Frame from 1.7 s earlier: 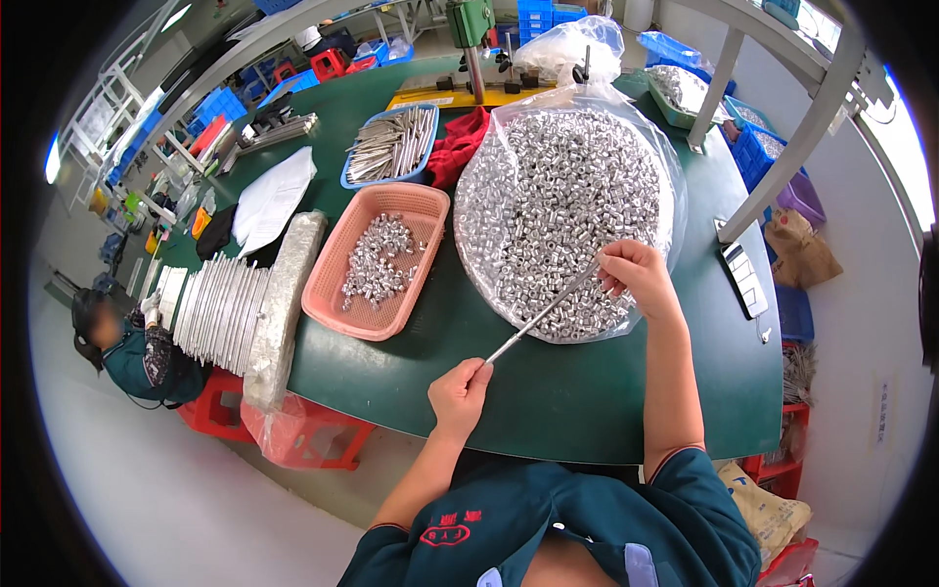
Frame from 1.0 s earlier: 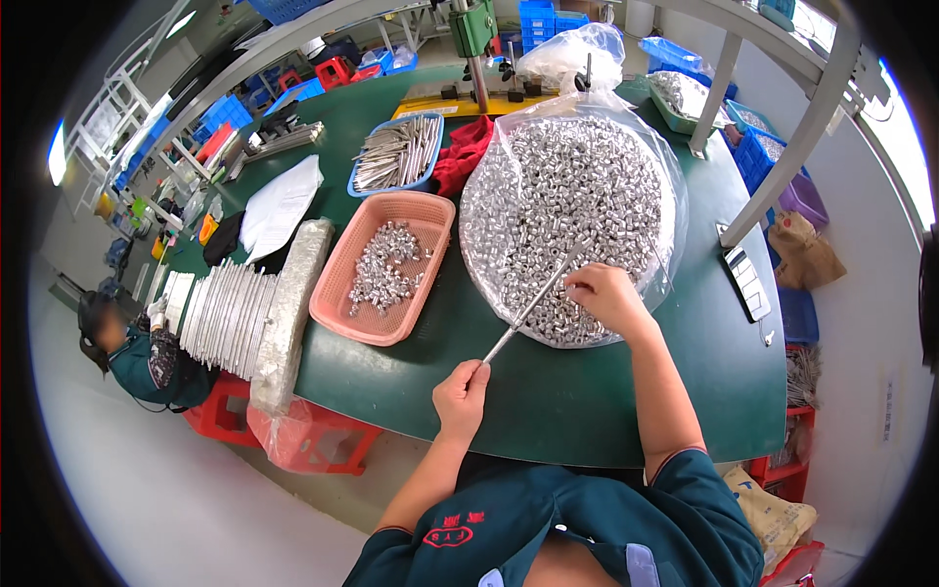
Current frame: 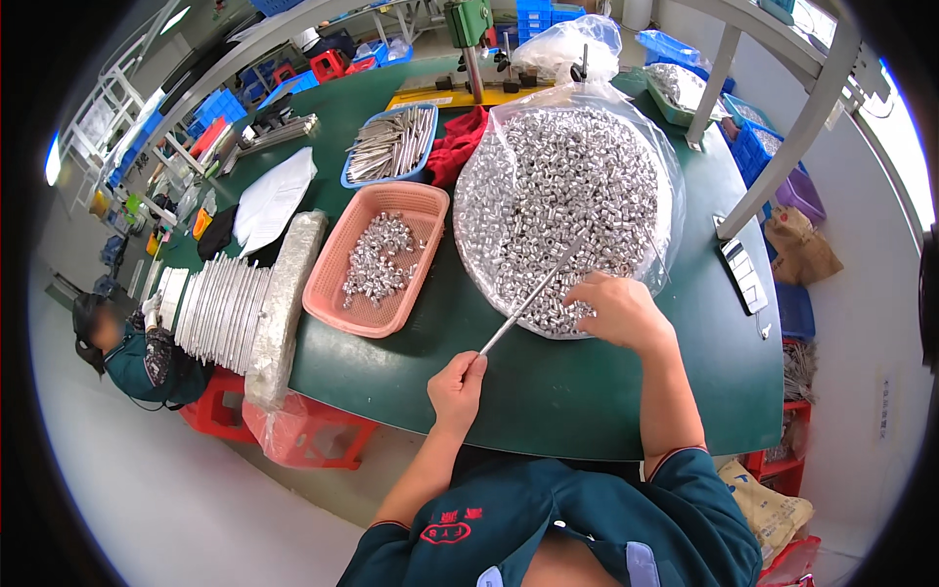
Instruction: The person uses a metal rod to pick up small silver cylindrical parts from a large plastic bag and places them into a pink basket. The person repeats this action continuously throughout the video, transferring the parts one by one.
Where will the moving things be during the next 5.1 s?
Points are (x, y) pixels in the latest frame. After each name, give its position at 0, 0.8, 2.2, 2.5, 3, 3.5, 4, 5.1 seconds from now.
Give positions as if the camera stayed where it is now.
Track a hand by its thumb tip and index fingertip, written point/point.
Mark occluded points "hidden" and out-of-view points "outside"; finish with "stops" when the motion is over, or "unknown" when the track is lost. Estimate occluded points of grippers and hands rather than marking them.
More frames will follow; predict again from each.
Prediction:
long thin metal rod: (528, 301) (530, 306) (526, 308) (538, 311) (539, 313) (541, 303) (531, 307) (546, 311)
right hand: (586, 322)/(569, 303) (590, 262)/(590, 256) (595, 249)/(585, 242) (611, 236)/(609, 244) (598, 242)/(597, 239) (600, 240)/(587, 236) (581, 245)/(581, 256) (608, 237)/(594, 219)

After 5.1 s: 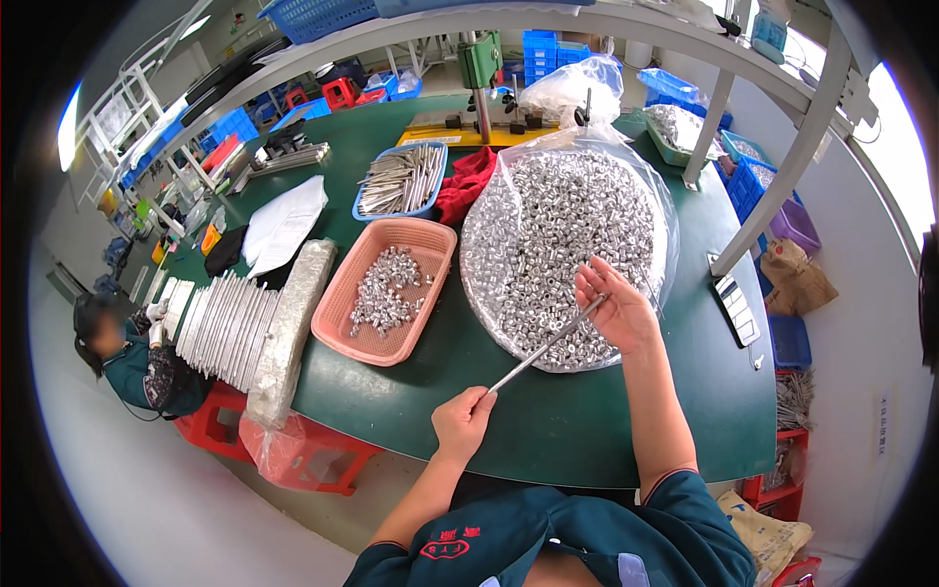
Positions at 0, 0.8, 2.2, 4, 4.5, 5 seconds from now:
long thin metal rod: (546, 346) (524, 333) (545, 346) (541, 346) (530, 342) (532, 340)
right hand: (605, 277)/(593, 259) (574, 323)/(569, 296) (616, 280)/(616, 275) (597, 284)/(600, 288) (566, 325)/(566, 319) (577, 329)/(571, 319)

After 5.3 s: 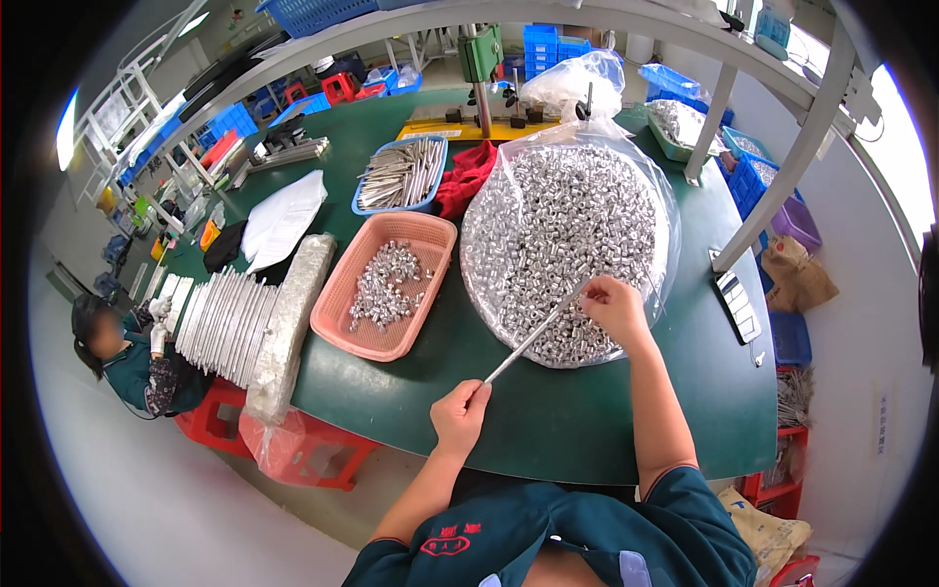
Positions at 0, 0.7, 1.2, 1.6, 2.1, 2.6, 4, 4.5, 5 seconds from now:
right hand: (586, 298)/(584, 289) (611, 274)/(602, 269) (606, 269)/(601, 267) (600, 273)/(594, 272) (601, 278)/(594, 276) (601, 272)/(597, 273) (595, 274)/(589, 272) (592, 276)/(588, 276) (569, 324)/(567, 312)

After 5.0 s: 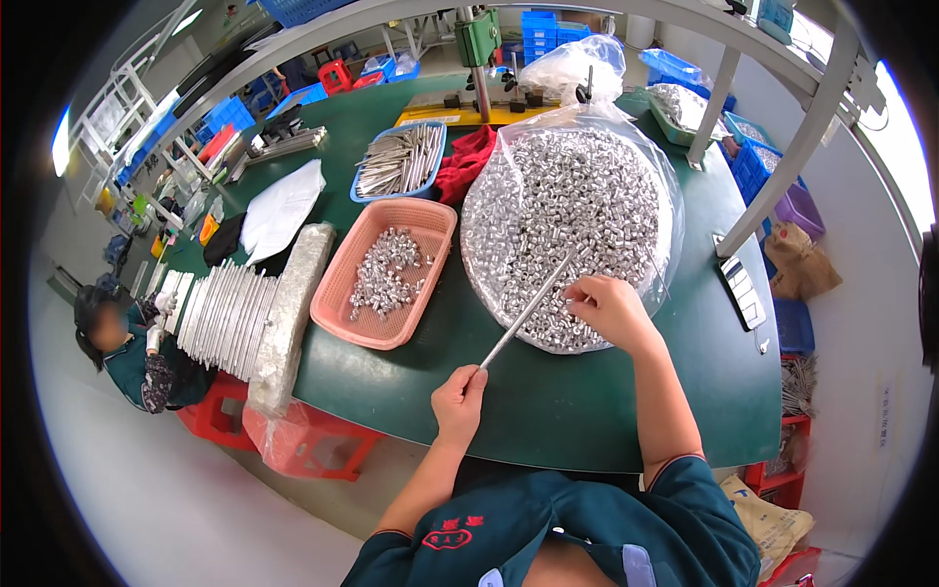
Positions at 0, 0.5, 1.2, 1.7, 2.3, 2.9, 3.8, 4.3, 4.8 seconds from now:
long thin metal rod: (528, 310) (535, 316) (547, 324) (546, 330) (547, 327) (548, 327) (549, 325) (545, 330) (535, 316)
right hand: (573, 309)/(571, 297) (560, 317)/(555, 307) (613, 263)/(608, 260) (593, 290)/(590, 284) (607, 259)/(607, 259) (599, 269)/(601, 266) (610, 259)/(597, 248) (593, 281)/(586, 258) (594, 298)/(590, 282)

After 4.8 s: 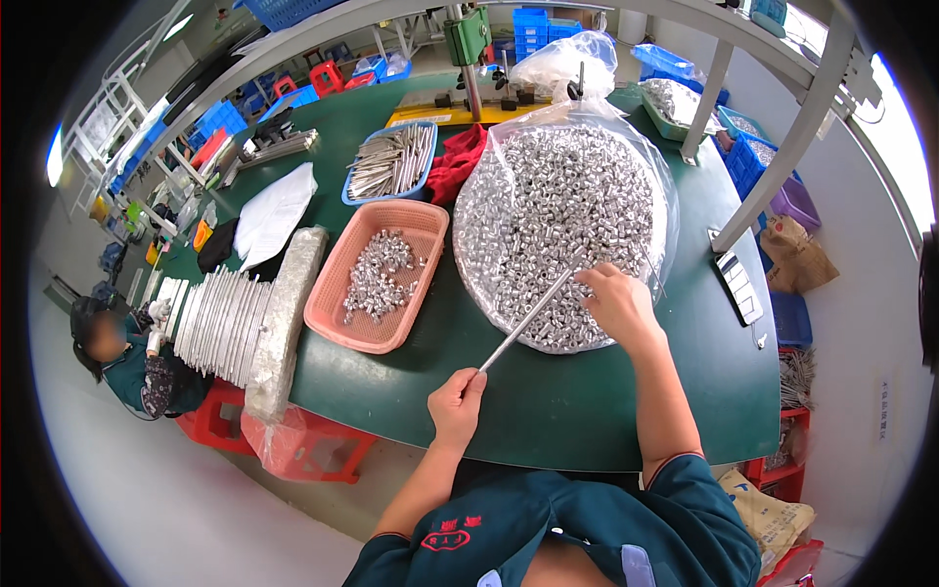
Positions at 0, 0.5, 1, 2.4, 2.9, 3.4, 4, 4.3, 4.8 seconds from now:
right hand: (589, 297)/(584, 281) (581, 281)/(580, 274) (595, 267)/(593, 257) (603, 261)/(595, 261) (610, 252)/(602, 251) (605, 252)/(600, 253) (602, 252)/(594, 262) (595, 254)/(587, 266) (583, 258)/(580, 270)

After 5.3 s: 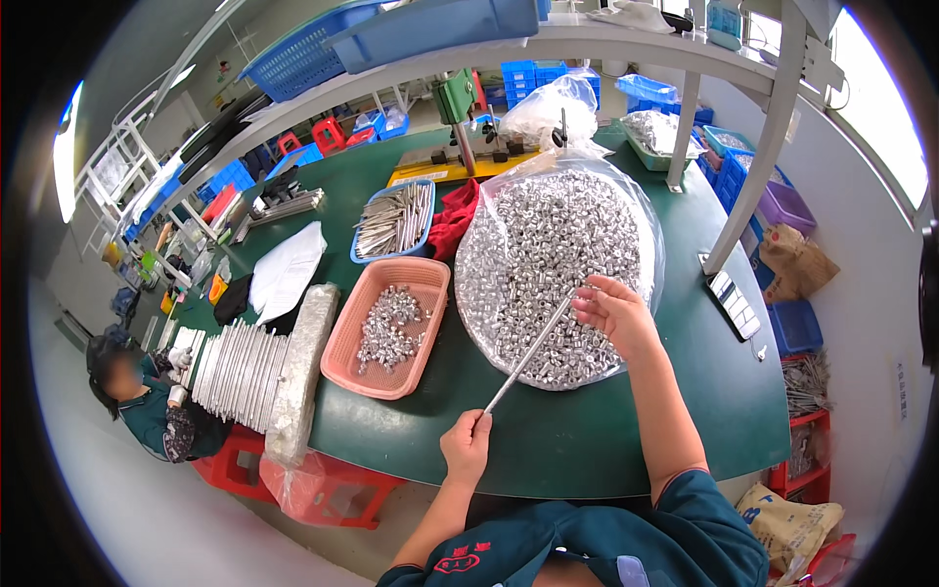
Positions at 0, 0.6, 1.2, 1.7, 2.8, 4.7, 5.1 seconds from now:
long thin metal rod: (530, 352) (546, 367) (545, 369) (538, 362) (433, 344) (502, 351) (504, 351)
left hand: (487, 415)/(485, 415) (495, 420)/(492, 419) (495, 421)/(492, 418) (492, 419)/(487, 417) (427, 421)/(448, 428) (464, 429)/(475, 431) (471, 422)/(476, 423)
right hand: (599, 290)/(590, 279) (600, 296)/(577, 285) (591, 302)/(575, 296) (585, 292)/(577, 309) (467, 408)/(449, 397) (757, 472)/(730, 558) (570, 347)/(566, 341)

